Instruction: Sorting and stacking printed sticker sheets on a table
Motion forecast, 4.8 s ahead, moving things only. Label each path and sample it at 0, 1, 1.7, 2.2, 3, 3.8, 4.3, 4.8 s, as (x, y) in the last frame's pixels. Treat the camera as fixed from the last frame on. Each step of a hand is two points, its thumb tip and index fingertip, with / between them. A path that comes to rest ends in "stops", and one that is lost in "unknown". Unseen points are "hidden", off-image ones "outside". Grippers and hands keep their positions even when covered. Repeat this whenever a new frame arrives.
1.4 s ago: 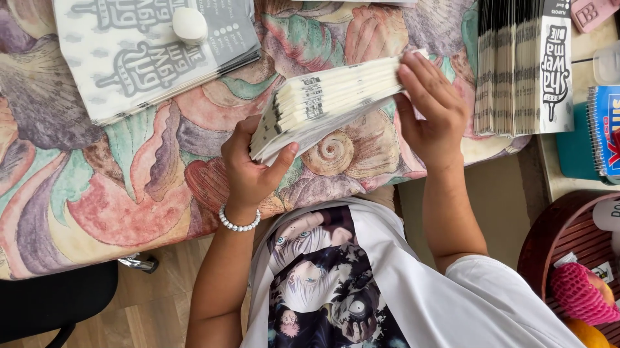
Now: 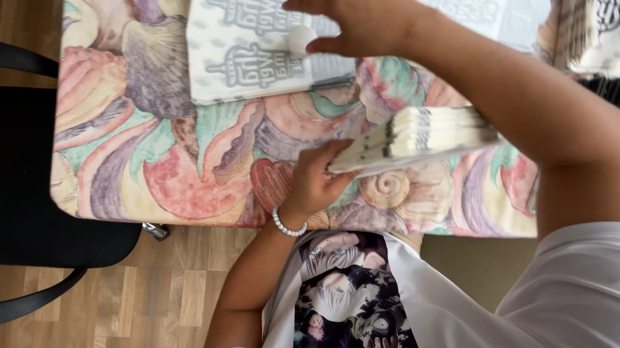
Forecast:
bundle of printed white paper sheets: (412, 140) (425, 147) (410, 125) (319, 44) (267, 37) (269, 45) (267, 36) (271, 35)
small white jar: (301, 40) (496, 93) stops
left hand: (365, 168)/(359, 144) (364, 169)/(362, 148) (360, 151)/(354, 132) (253, 21)/(248, 14) (212, 24)/(198, 5) (209, 26)/(170, 1) (233, 108)/(167, 7) (225, 101)/(176, 4)
right hand: (303, 57)/(280, 9) (522, 127)/(555, 78) (454, 139)/(469, 121) (402, 29)/(421, 6) (332, 35)/(341, 20) (329, 37)/(349, 32) (324, 88)/(378, 8) (341, 86)/(362, 2)

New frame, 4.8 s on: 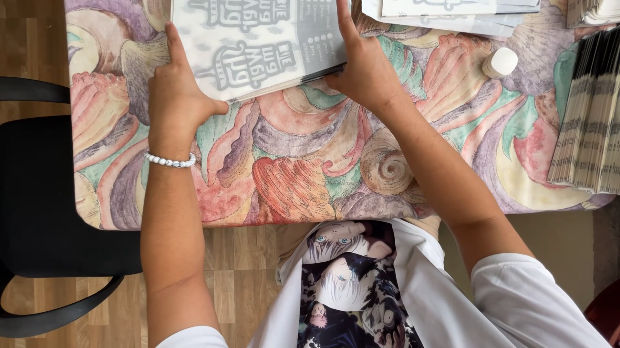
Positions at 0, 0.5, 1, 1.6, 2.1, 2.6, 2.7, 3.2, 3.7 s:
small white jar: (500, 63) (500, 63) (417, 44) (303, 19) (286, 29) stops
loose stack of printed white paper sheets: (453, 12) (453, 12) (453, 12) (453, 12) (453, 12) (453, 12) outside outside outside
left hand: (224, 110)/(165, 24) (220, 111)/(164, 28) (270, 104)/(220, 17) (281, 55)/(247, 13) (279, 47)/(214, 6) (397, 27)/(401, 10) (397, 33)/(409, 22) (388, 36)/(403, 26) (403, 8)/(404, 11)
right hand: (334, 80)/outside (333, 81)/outside (450, 56)/(476, 29) (298, 46)/(311, 32) (414, 36)/outside (425, 27)/(429, 2) (424, 31)/(433, 2) outside/(436, 4) unknown

